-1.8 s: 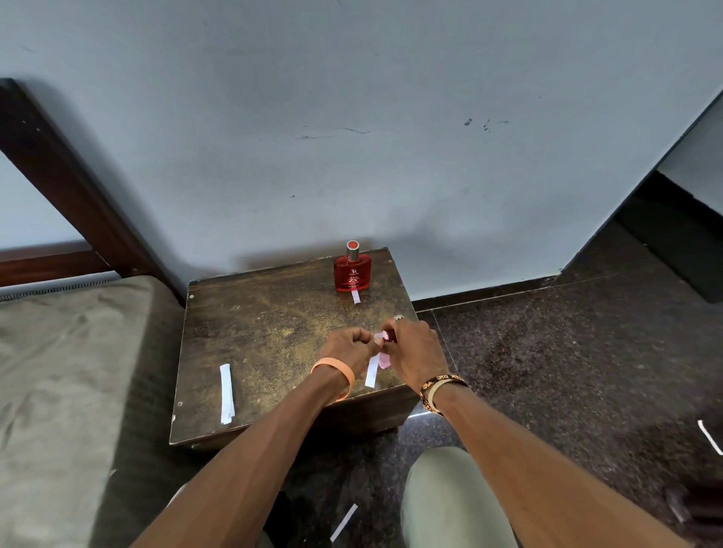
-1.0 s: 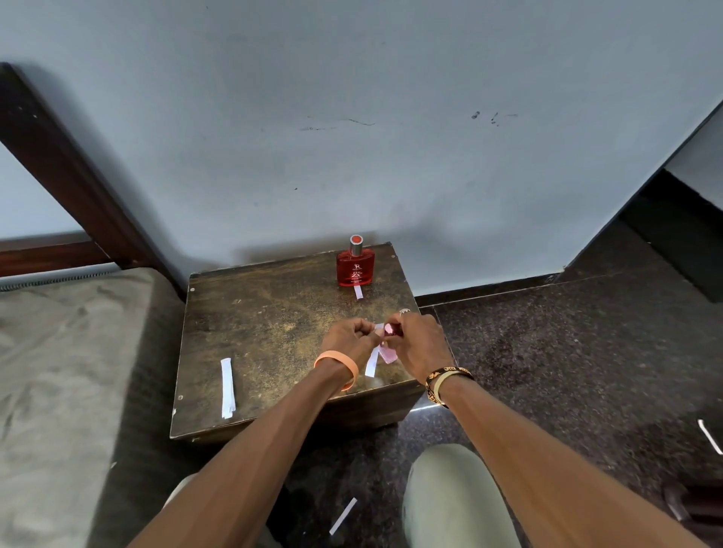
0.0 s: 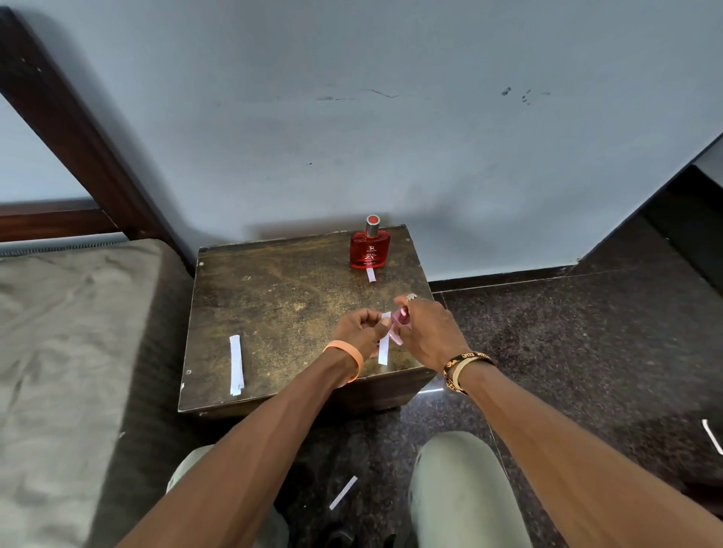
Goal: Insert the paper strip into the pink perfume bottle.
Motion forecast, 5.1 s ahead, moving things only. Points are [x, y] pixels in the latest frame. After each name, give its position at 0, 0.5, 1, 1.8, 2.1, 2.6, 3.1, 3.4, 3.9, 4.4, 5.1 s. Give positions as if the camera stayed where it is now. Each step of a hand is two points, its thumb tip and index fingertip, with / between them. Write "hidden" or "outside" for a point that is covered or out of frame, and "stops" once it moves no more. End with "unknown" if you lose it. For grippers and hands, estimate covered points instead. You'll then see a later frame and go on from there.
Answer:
white paper strip: [384, 345] [340, 322] [261, 306] [267, 295] [267, 267] [296, 274] [295, 283] [289, 315] [278, 299] [278, 296] [276, 294]
left hand: [388, 324]/[388, 327] [346, 303]/[340, 296] [255, 284]/[253, 287] [242, 283]/[252, 294] [244, 285]/[252, 294] [251, 297]/[258, 303] [263, 304]/[263, 310] [267, 309]/[266, 309] [269, 291]/[266, 290] [274, 285]/[272, 284] [271, 285]/[269, 282]
right hand: [394, 323]/[394, 305] [348, 279]/[348, 277] [267, 271]/[264, 282] [288, 273]/[282, 277] [285, 259]/[279, 268] [294, 276]/[288, 284] [295, 285]/[295, 295] [296, 288]/[295, 296] [279, 271]/[278, 281] [280, 272]/[278, 279] [282, 260]/[282, 260]

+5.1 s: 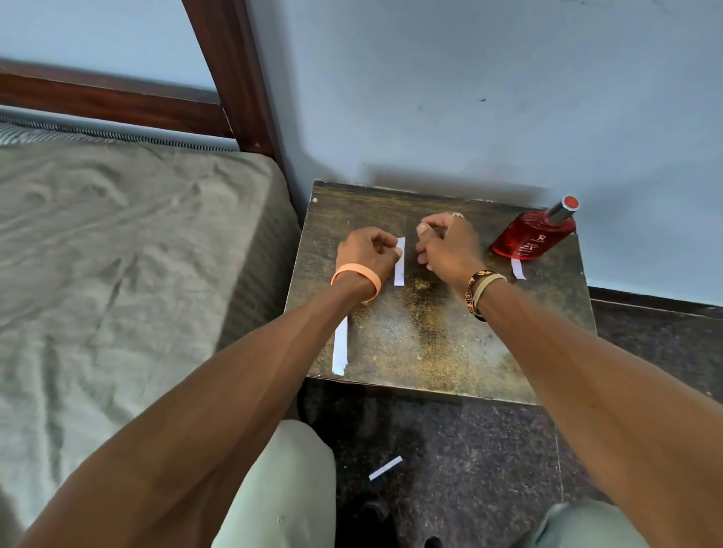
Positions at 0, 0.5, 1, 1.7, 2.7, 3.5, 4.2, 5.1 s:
left hand: [398, 251]/[396, 246] [576, 401]/[542, 317] [591, 376]/[579, 352] [587, 382]/[589, 360] [572, 370]/[583, 353] [577, 372]/[586, 353] [572, 372]/[582, 353] [573, 364]/[581, 359]
right hand: [422, 224]/[420, 223] [581, 313]/[579, 277] [598, 368]/[578, 356] [597, 367]/[587, 339] [581, 353]/[585, 344] [577, 356]/[578, 344] [579, 353]/[579, 339] [581, 349]/[580, 333]

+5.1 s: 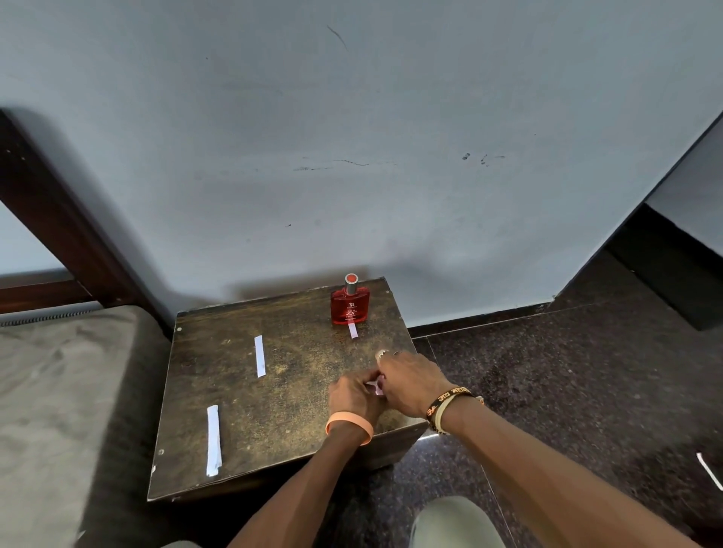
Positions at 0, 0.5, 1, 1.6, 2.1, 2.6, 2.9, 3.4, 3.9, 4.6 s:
pink perfume bottle: [378, 386] [376, 387] [378, 386] [380, 384] [381, 384] [382, 385] [382, 390] [308, 355] [260, 328] [251, 331]
left hand: [383, 388]/[389, 383] [385, 390]/[391, 384] [386, 387]/[393, 378] [387, 389]/[391, 377] [395, 392]/[392, 373] [389, 391]/[389, 375] [366, 405]/[380, 378] [288, 372]/[301, 345] [241, 348]/[254, 318] [241, 346]/[245, 321]
right hand: [378, 376]/[378, 364] [379, 371]/[380, 363] [380, 372]/[383, 364] [378, 375]/[382, 370] [379, 378]/[385, 366] [379, 381]/[388, 370] [376, 390]/[381, 382] [317, 357]/[306, 341] [263, 331]/[263, 310] [252, 334]/[252, 317]

